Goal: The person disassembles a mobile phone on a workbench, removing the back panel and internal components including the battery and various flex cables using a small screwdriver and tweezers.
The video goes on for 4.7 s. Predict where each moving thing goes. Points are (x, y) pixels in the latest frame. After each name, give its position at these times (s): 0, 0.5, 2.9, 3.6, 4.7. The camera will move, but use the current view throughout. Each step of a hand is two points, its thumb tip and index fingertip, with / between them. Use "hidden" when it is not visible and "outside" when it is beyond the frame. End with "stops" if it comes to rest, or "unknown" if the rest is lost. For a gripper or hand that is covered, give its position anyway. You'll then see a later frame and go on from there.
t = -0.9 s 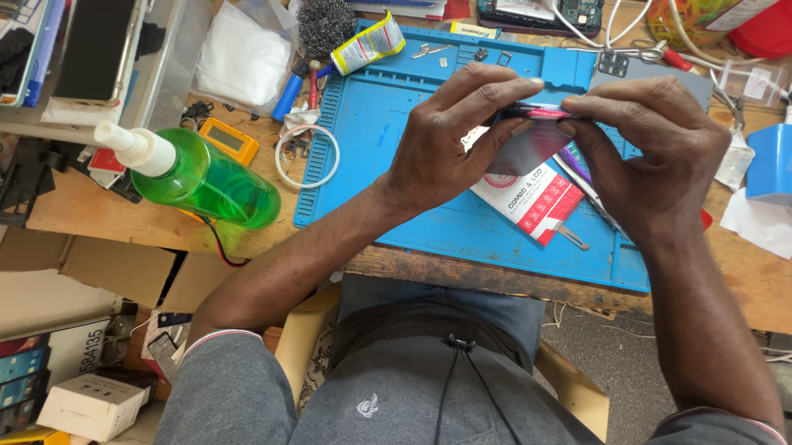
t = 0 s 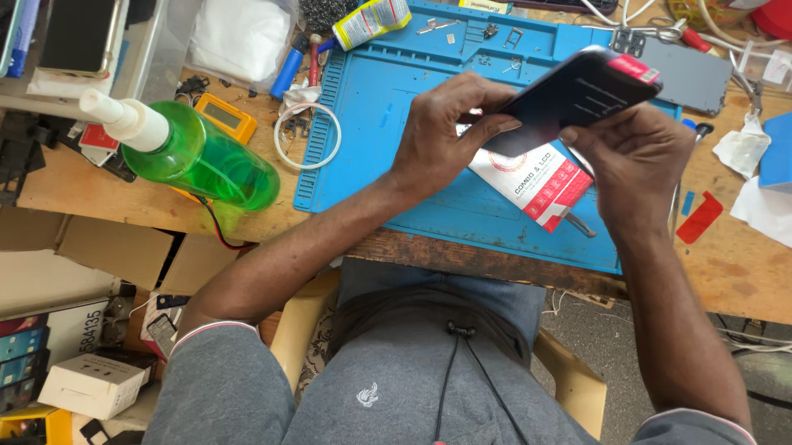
smartphone with open back: (569, 101) (536, 149) (502, 151) stops
small black flex cable: hidden hidden (420, 16) (447, 1) (488, 25)
left hand: (521, 120)/(529, 94) (498, 141)/(515, 124) outside outside (482, 26)/(478, 41)
right hand: (559, 130)/(574, 123) (546, 150)/(553, 134) (431, 19)/(431, 5) (458, 22)/(471, 7) (514, 33)/(520, 16)

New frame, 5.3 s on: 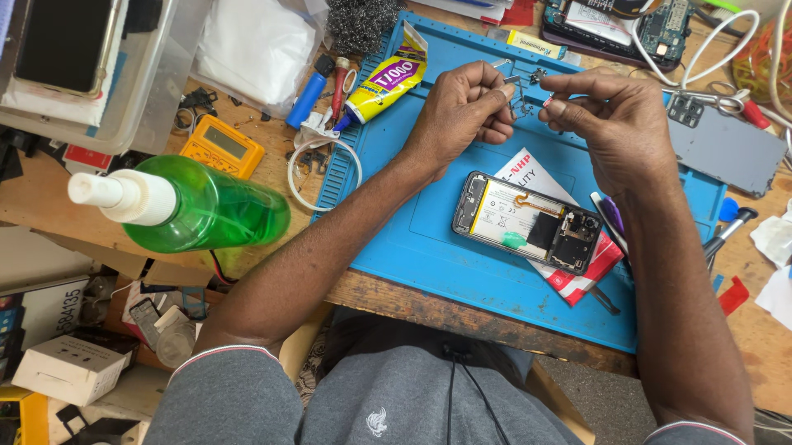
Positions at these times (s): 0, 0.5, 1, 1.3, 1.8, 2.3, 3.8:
left hand: (512, 86)/(506, 100) (507, 87)/(518, 81) (503, 85)/(513, 85) (507, 84)/(513, 89) (512, 90)/(520, 90) (514, 95)/(522, 87) (508, 84)/(512, 87)
right hand: (549, 112)/(548, 84) (527, 107)/(520, 95) (549, 90)/(553, 85) (531, 107)/(535, 101) (521, 115)/(527, 100) (521, 116)/(527, 97) (543, 103)/(549, 88)

